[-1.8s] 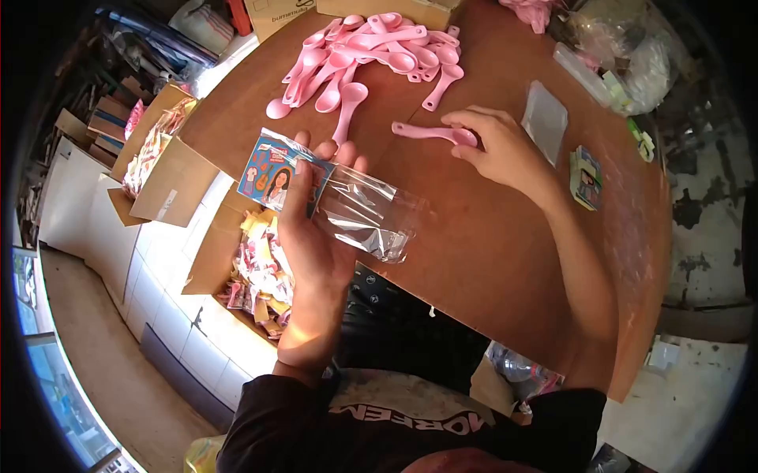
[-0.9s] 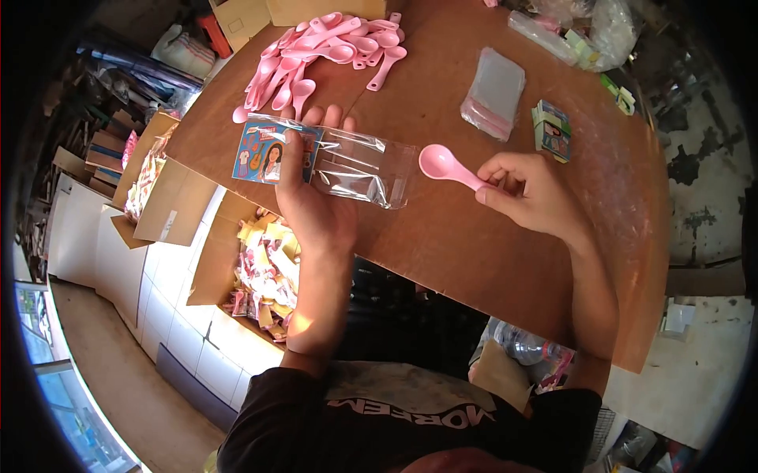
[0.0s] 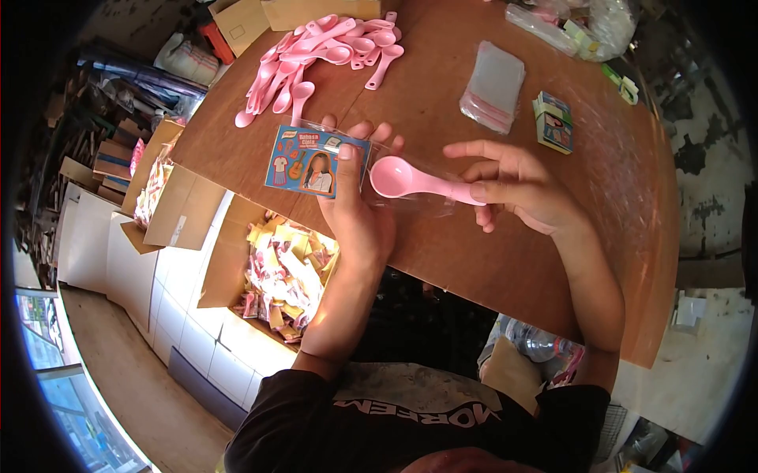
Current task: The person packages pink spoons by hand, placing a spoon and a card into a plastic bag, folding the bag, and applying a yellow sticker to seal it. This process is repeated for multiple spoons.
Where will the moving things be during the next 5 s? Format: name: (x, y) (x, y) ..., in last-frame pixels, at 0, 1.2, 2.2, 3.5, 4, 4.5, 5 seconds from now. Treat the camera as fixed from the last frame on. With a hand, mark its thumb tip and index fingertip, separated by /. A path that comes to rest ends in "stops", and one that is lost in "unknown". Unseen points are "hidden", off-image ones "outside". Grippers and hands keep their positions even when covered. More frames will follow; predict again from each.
pink plastic spoon: (426, 184) (513, 173) (529, 208) (472, 178) (477, 172) (477, 160) (466, 162)
clear plastic bag: (365, 173) (517, 165) (545, 201) (484, 166) (473, 172) (474, 168) (463, 177)
printed card with yellow back: (313, 163) hidden (502, 251) (466, 214) (466, 207) (466, 197) (458, 206)
left hand: (345, 146)/(330, 121) (471, 130)/(520, 152) (529, 178)/(537, 159) (473, 155)/(469, 133) (471, 154)/(472, 131) (455, 142)/(461, 131) (438, 141)/(442, 127)
right hand: (472, 190)/(449, 158) (553, 145)/(550, 125) (565, 185)/(571, 167) (628, 131)/(631, 119) (499, 168)/(493, 147) (509, 154)/(497, 139) (498, 155)/(491, 140)

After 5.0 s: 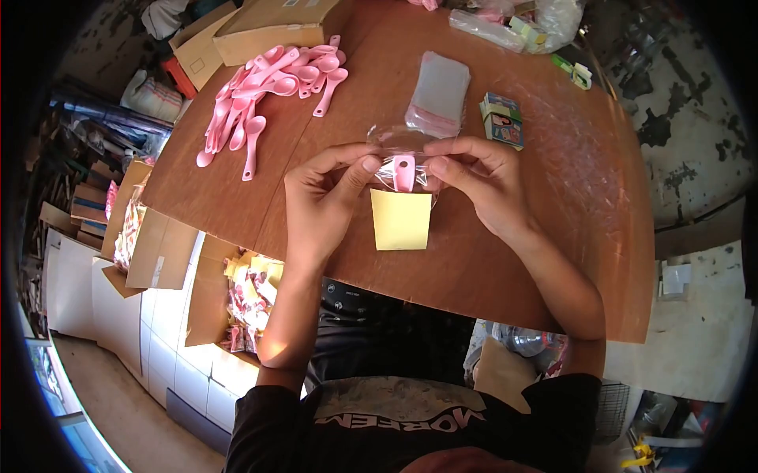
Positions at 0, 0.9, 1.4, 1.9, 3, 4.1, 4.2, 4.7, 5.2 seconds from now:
pink plastic spoon: (404, 177) (401, 186) (391, 192) hidden hidden hidden hidden hidden hidden
clear plastic bag: (403, 192) (401, 207) (392, 216) hidden hidden hidden hidden hidden hidden
printed card with yellow back: (402, 220) (400, 227) (393, 239) hidden hidden hidden hidden hidden hidden
clear plastic bag: hidden hidden hidden hidden (399, 216) (398, 200) (400, 198) (402, 214) (405, 205)
printed card with yellow back: hidden hidden hidden hidden (499, 114) (450, 119) (447, 119) (421, 175) (396, 214)
left hand: (373, 161)/(376, 147) (373, 185)/(376, 172) (386, 211)/(375, 168) (274, 314)/(261, 287) (393, 218)/(388, 210) (395, 187)/(386, 159) (395, 190)/(385, 157) (418, 197)/(411, 172) (421, 204)/(417, 166)
right hand: (434, 165)/(427, 151) (440, 180)/(426, 175) (424, 203)/(416, 175) (449, 98)/(451, 91) (505, 150)/(501, 134) (505, 107)/(496, 103) (501, 109)/(496, 105) (455, 153)/(454, 144) (430, 216)/(422, 190)

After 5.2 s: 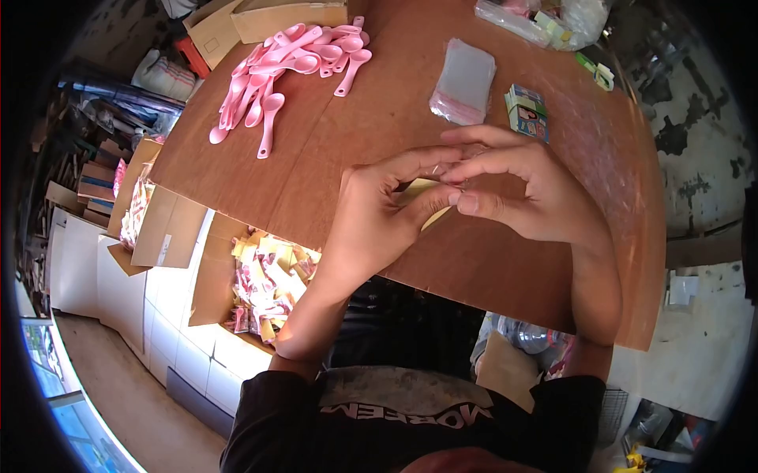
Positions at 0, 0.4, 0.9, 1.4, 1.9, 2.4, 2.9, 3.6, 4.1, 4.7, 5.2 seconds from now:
pink plastic spoon: (352, 71) (352, 71) (352, 71) (360, 80) (431, 218) (479, 200) (473, 164) (459, 182) (473, 159) (431, 202) (412, 200)
clear plastic bag: (436, 192) (446, 138) (260, 193) (252, 192) (311, 181) (348, 182) (366, 188) (328, 187) (353, 186) (332, 184) (364, 190)
printed card with yellow back: (426, 201) (444, 143) (231, 184) (214, 188) (267, 173) (300, 171) (325, 179) (282, 187) (306, 187) (287, 185) (325, 180)
left hand: (452, 192)/(450, 152) (462, 211)/(428, 126) (214, 174)/(230, 151) (204, 177)/(217, 154) (259, 158)/(270, 132) (313, 158)/(296, 122) (315, 166)/(328, 126) (259, 167)/(276, 139) (289, 167)/(301, 139) (266, 167)/(283, 135) (347, 166)/(334, 135)
right hand: (463, 205)/(455, 178) (487, 159)/(470, 145) (336, 227)/(322, 214) (344, 102)/(350, 96) (448, 234)/(439, 212) (485, 217)/(475, 205) (443, 188)/(441, 183) (465, 196)/(450, 189) (450, 185)/(438, 173) (455, 209)/(431, 210) (444, 204)/(425, 163)

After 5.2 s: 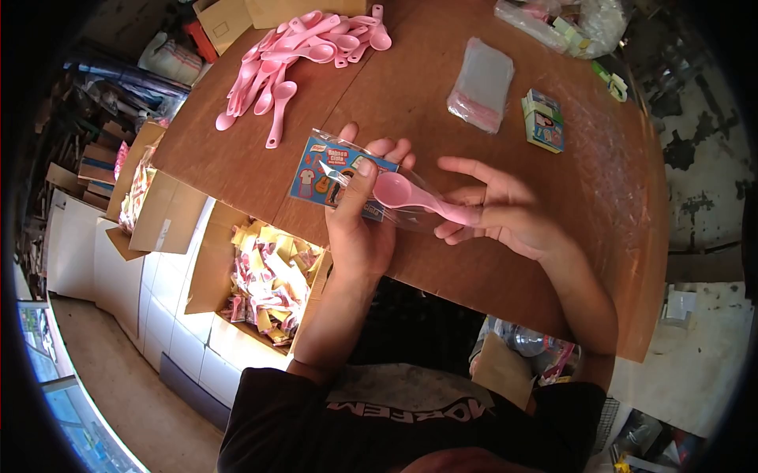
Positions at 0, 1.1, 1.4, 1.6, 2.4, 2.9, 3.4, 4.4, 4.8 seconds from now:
pink plastic spoon: (426, 201) (534, 129) (492, 215) (489, 209) (515, 241) (488, 236) (486, 217) (541, 208) (539, 214)
clear plastic bag: (381, 189) (522, 118) (487, 198) (484, 195) (510, 228) (487, 228) (487, 212) (519, 209) (514, 218)
printed card with yellow back: (341, 176) (502, 132) (471, 230) (465, 235) (471, 245) (467, 261) (467, 243) (502, 224) (503, 245)
left hand: (367, 164)/(351, 129) (475, 189)/(431, 106) (483, 154)/(489, 142) (478, 149)/(480, 141) (507, 207)/(523, 186) (438, 185)/(438, 167) (466, 157)/(466, 137) (529, 228)/(527, 157) (500, 190)/(506, 164)
right hand: (463, 209)/(444, 164) (560, 108)/(557, 107) (515, 171)/(515, 166) (528, 181)/(524, 153) (560, 188)/(560, 180) (717, 167)/(705, 153) (590, 143)/(591, 114) (569, 214)/(564, 180) (554, 207)/(543, 195)

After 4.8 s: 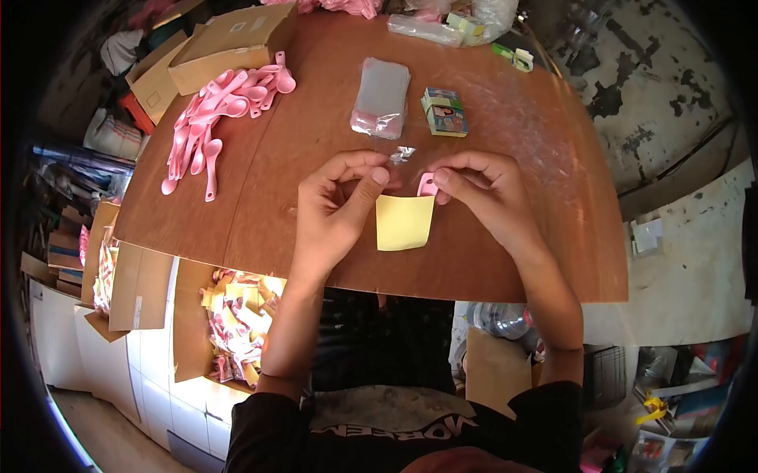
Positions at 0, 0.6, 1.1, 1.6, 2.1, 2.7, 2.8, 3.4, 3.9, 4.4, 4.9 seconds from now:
pink plastic spoon: (428, 186) (408, 189) (410, 192) (409, 193) (406, 191) (296, 248) (109, 295) hidden hidden hidden hidden
clear plastic bag: (406, 196) (392, 204) (391, 215) (391, 218) (387, 217) (279, 272) (139, 297) hidden hidden hidden hidden
printed card with yellow back: (404, 222) (388, 228) (387, 227) (387, 230) (384, 229) (286, 287) (147, 295) hidden hidden hidden hidden
clear plastic bag: hidden hidden hidden hidden hidden hidden hidden (376, 99) (334, 212) (337, 188) (358, 195)
printed card with yellow back: hidden hidden hidden hidden hidden hidden hidden hidden hidden (440, 113) (419, 145)
left hand: (382, 176)/(384, 154) (369, 178)/(370, 168) (370, 185)/(371, 168) (364, 189)/(377, 180) (369, 190)/(373, 181) (252, 283)/(232, 250) (131, 307)/(123, 307) (173, 276)/(148, 275) (330, 238)/(332, 226) (326, 187)/(328, 177) (351, 184)/(354, 178)
right hand: (439, 175)/(431, 170) (420, 181)/(413, 172) (426, 187)/(419, 182) (429, 193)/(417, 188) (415, 214)/(410, 192) (409, 235)/(403, 187) (415, 208)/(408, 175) (382, 108)/(388, 104) (364, 234)/(365, 226) (454, 137)/(456, 125) (456, 133)/(454, 126)

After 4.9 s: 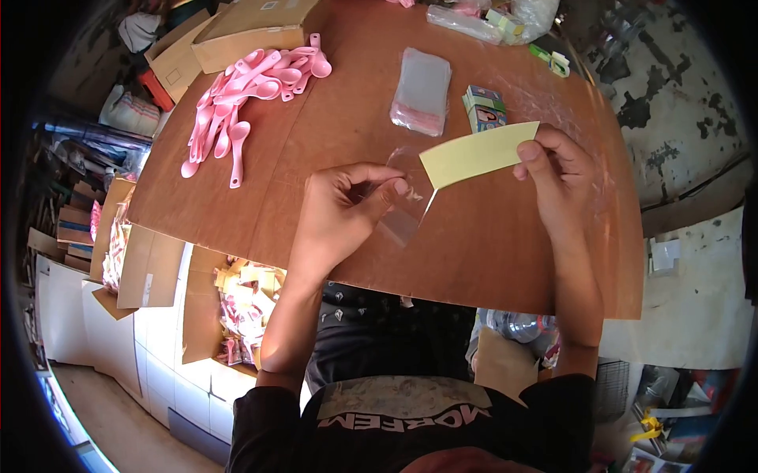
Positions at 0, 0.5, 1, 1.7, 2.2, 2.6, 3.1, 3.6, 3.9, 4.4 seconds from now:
pink plastic spoon: (238, 153) (238, 153) (238, 153) (238, 153) (228, 155) (247, 162) (260, 157) (360, 207) (349, 199) (335, 200)
clear plastic bag: (406, 199) (408, 209) (413, 226) (317, 219) (199, 240) (210, 226) (221, 225) (262, 202) (271, 200) (313, 203)
printed card with yellow back: (478, 154) (434, 190) (405, 238) (296, 198) (167, 241) (177, 227) (185, 231) (222, 204) (235, 200) (268, 201)
left hand: (400, 187)/(402, 180) (416, 209)/(418, 201) (429, 209)/(437, 180) (275, 179)/(318, 158) (160, 230)/(164, 210) (172, 213)/(173, 195) (180, 217)/(179, 196) (233, 186)/(228, 167) (269, 189)/(234, 164) (313, 194)/(287, 159)
right hand: (519, 148)/(515, 138) (473, 174)/(479, 164) (444, 240)/(432, 207) (352, 228)/(334, 207) (230, 174)/(227, 162) (301, 158)/(294, 152) (286, 171)/(296, 163) (417, 225)/(409, 203) (402, 214)/(397, 193) (392, 217)/(387, 190)

